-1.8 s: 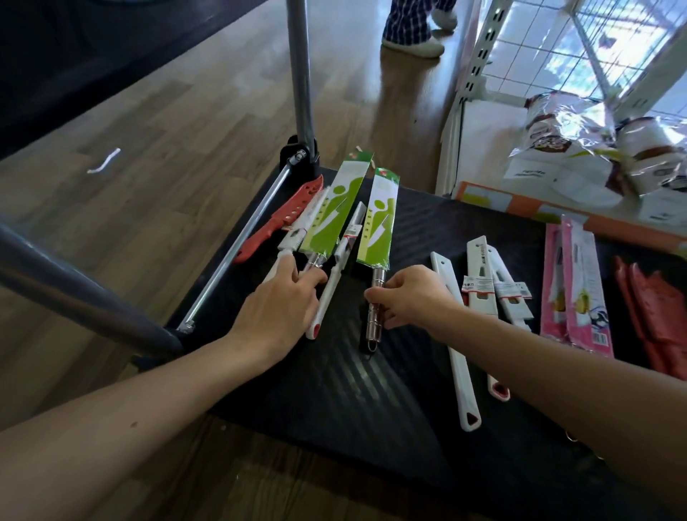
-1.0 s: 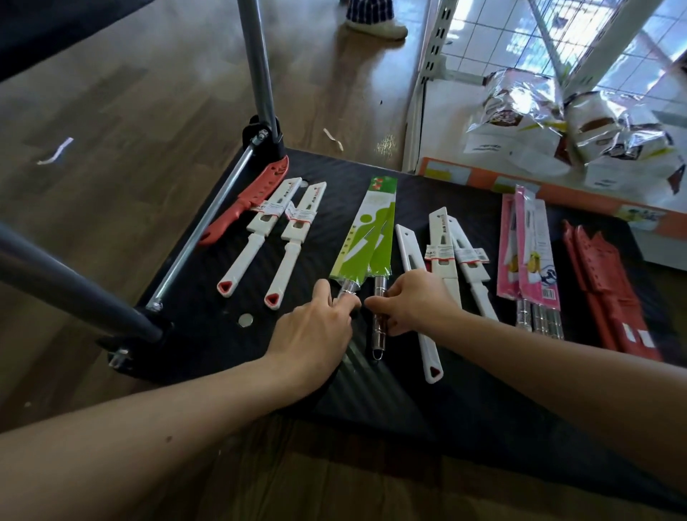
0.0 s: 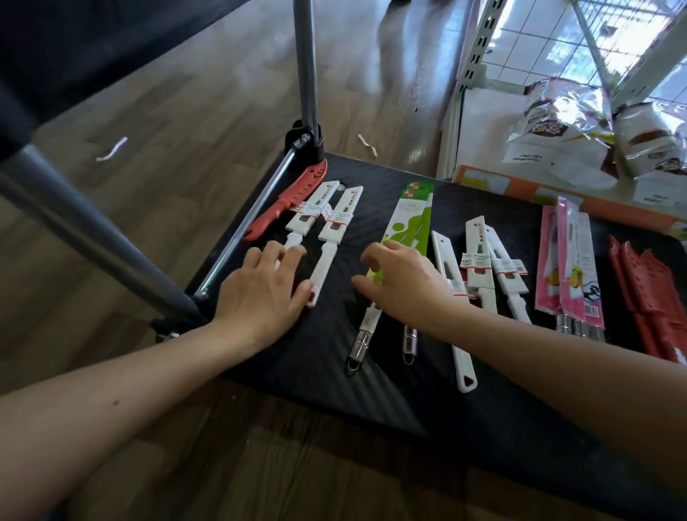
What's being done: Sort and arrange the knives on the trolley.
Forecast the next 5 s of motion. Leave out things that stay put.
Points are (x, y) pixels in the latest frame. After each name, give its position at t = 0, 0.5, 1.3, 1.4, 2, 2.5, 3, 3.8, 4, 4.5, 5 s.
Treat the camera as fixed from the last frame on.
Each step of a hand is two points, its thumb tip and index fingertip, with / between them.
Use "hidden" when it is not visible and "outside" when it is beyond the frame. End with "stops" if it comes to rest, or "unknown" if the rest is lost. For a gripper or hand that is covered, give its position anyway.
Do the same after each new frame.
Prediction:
white sheathed knife: (298, 229) (298, 229) (302, 236) (309, 236) (386, 247) (471, 252) (529, 281) (493, 275) stops
white sheathed knife: (330, 240) (330, 240) (341, 243) (345, 245) (417, 249) (504, 281) (577, 298) (515, 288) stops
left hand: (313, 272)/(303, 238) (296, 266)/(278, 227) (293, 266)/(280, 265) (302, 269)/(288, 266) (378, 279)/(371, 271) (466, 289)/(457, 274) (533, 311)/(526, 304) (490, 302)/(474, 281) (491, 308)/(477, 283) (411, 274)/(404, 250) (295, 228)/(276, 207)
right hand: (349, 270)/(358, 255) (311, 248)/(339, 235) (337, 270)/(354, 284) (340, 271)/(357, 286) (404, 280)/(413, 282) (491, 314)/(499, 316) (556, 331)/(561, 337) (507, 306)/(521, 297) (509, 300)/(521, 287) (429, 276)/(436, 271) (328, 259)/(337, 250)

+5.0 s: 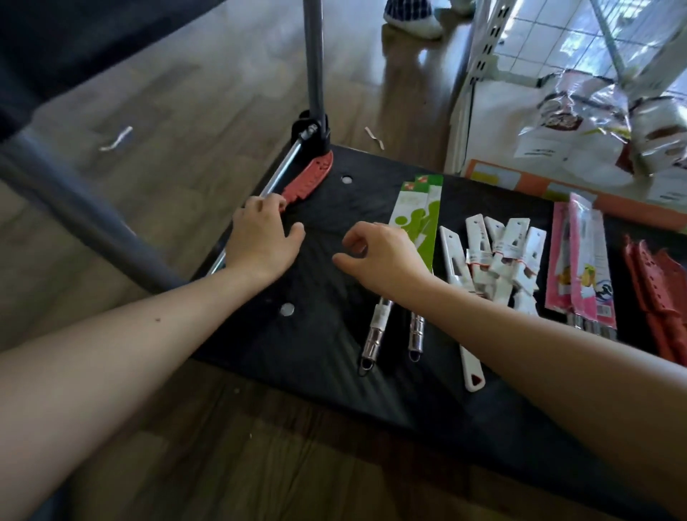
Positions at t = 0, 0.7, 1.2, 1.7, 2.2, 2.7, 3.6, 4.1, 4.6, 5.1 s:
white sheathed knife: (502, 271) (502, 271) (502, 271) (502, 271) (502, 271) (502, 271) (502, 271) (502, 271) (520, 249) (494, 272)
white sheathed knife: (525, 286) (525, 286) (525, 286) (525, 286) (525, 286) (525, 286) (525, 286) (525, 286) (542, 306) (533, 298)
red sheathed knife: (292, 193) (295, 192) (303, 196) (318, 210) (403, 213) (614, 268) (649, 295) stops
left hand: (300, 220)/(281, 199) (308, 227)/(301, 203) (293, 235)/(299, 203) (302, 237)/(315, 220) (395, 241)/(408, 217) (612, 302)/(627, 276) (648, 331)/(638, 288) (581, 309)/(583, 273) (530, 287)/(523, 242) (509, 285)/(474, 243)
right hand: (333, 252)/(343, 244) (348, 235)/(352, 230) (356, 231)/(357, 226) (365, 236)/(365, 230) (459, 257)/(459, 247) (642, 294)/(643, 285) (668, 306)/(666, 299) (584, 293)/(574, 263) (555, 298)/(551, 264) (535, 290)/(534, 266)

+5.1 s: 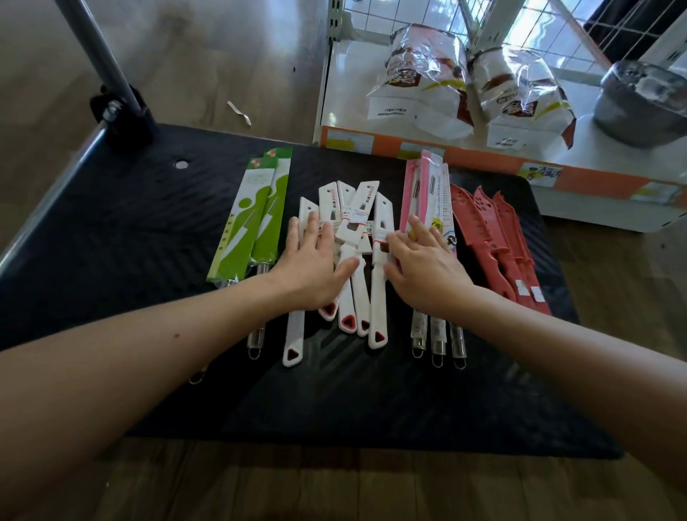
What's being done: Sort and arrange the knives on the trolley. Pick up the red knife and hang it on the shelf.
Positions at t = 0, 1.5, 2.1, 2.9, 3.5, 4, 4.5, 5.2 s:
white sheathed knife: (380, 263) (393, 246) stops
red sheathed knife: (480, 243) (480, 243) (484, 256) (477, 218) outside hidden hidden hidden
red sheathed knife: (499, 245) (499, 245) (510, 253) (520, 235) outside hidden hidden hidden
left hand: (357, 254)/(325, 216) (465, 257)/(443, 226) (520, 268)/(486, 271) (489, 257)/(484, 251) unknown
right hand: (384, 254)/(386, 229) (548, 289)/(557, 263) (514, 271)/(524, 272) (516, 266)/(525, 260) outside unknown

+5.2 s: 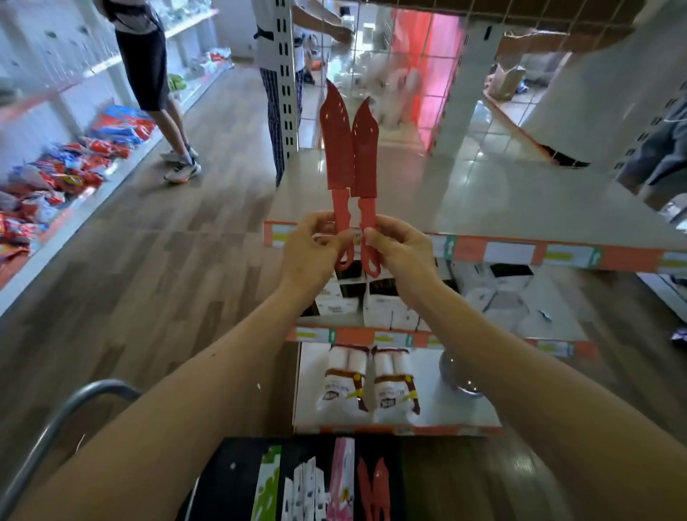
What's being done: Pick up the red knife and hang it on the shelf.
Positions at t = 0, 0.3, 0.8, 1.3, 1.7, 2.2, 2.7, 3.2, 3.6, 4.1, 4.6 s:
red sheathed knife: (340, 185) (339, 153) (311, 178) (302, 184) (302, 184) (302, 182) (304, 182) (306, 184) (305, 185) (304, 192) (304, 192)
red sheathed knife: (366, 193) (365, 164) (332, 180) (324, 184) (323, 185) (323, 187) (324, 186) (326, 186) (325, 188) stops
left hand: (352, 227)/(342, 214) (348, 186)/(338, 180) (318, 195)/(312, 195) (303, 200)/(296, 196) (303, 198)/(301, 197) (307, 201)/(294, 190) (310, 193)/(303, 192) (316, 198)/(305, 194) (317, 199)/(303, 191) (318, 253)/(307, 217) (335, 436)/(324, 402)
right hand: (364, 231)/(364, 218) (363, 190)/(363, 186) (327, 190)/(327, 198) (321, 197)/(324, 184) (318, 205)/(321, 196) (318, 204)/(322, 198) (326, 205)/(329, 209) (322, 203)/(324, 204) (323, 198)/(326, 197) (342, 258)/(346, 231) (381, 439)/(382, 408)

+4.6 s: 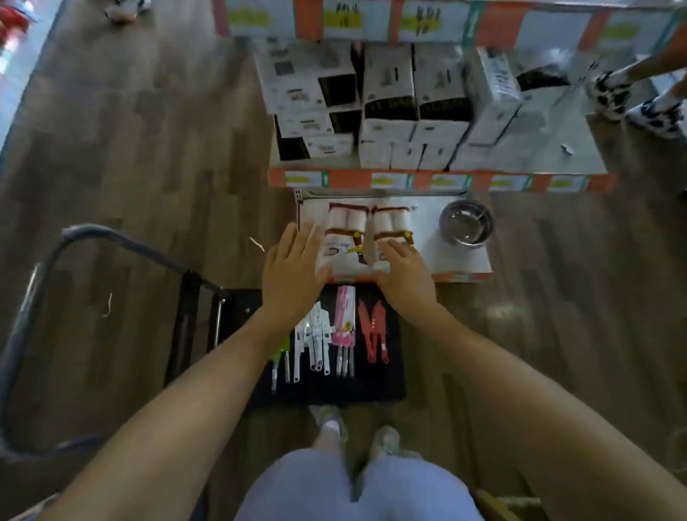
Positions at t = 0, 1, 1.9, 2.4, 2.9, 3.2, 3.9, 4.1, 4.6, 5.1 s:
red sheathed knife: (366, 330) (366, 330) (364, 335) (380, 298) (409, 259) (410, 220) (397, 54) (384, 18) outside outside
red sheathed knife: (382, 331) (382, 331) (382, 338) (401, 303) (424, 258) (425, 222) (427, 73) (424, 40) outside outside
left hand: (329, 262)/(317, 234) (380, 353)/(369, 336) (371, 352)/(369, 347) (390, 323)/(388, 315) (428, 299)/(421, 278) (430, 276)/(417, 249) (409, 114)/(394, 78) (399, 71)/(380, 34) outside outside
right hand: (376, 265)/(378, 239) (388, 352)/(394, 342) (380, 355)/(383, 353) (401, 326)/(399, 329) (437, 302)/(433, 301) (439, 274)/(437, 272) (414, 120)/(411, 120) (413, 79)/(409, 78) outside outside

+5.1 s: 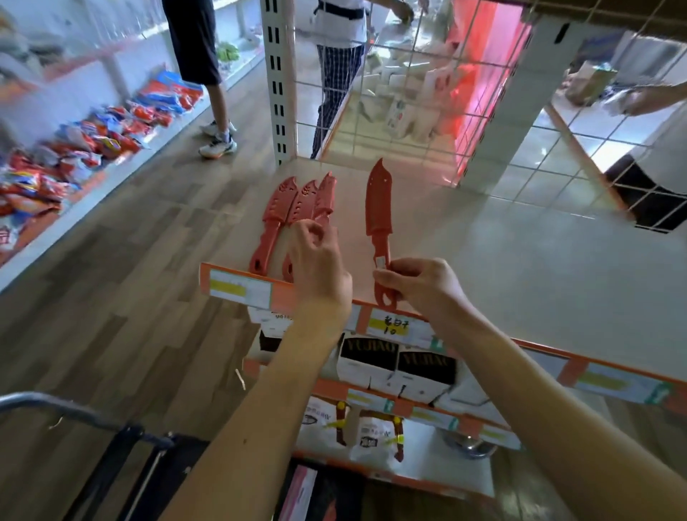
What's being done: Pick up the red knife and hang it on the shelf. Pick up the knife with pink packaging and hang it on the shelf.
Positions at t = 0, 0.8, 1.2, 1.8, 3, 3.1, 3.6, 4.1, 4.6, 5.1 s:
red sheathed knife: (380, 232) (364, 231) (351, 229) (343, 235) (329, 263) (329, 263) hidden hidden hidden hidden
left hand: (322, 261)/(329, 224) (336, 256)/(329, 232) (330, 259)/(327, 232) (312, 270)/(329, 246) (258, 516)/(265, 451) outside/(261, 490) outside outside outside outside
right hand: (370, 270)/(371, 270) (355, 262)/(355, 273) (332, 252)/(339, 257) (332, 263)/(342, 261) outside/(342, 490) outside outside outside outside outside

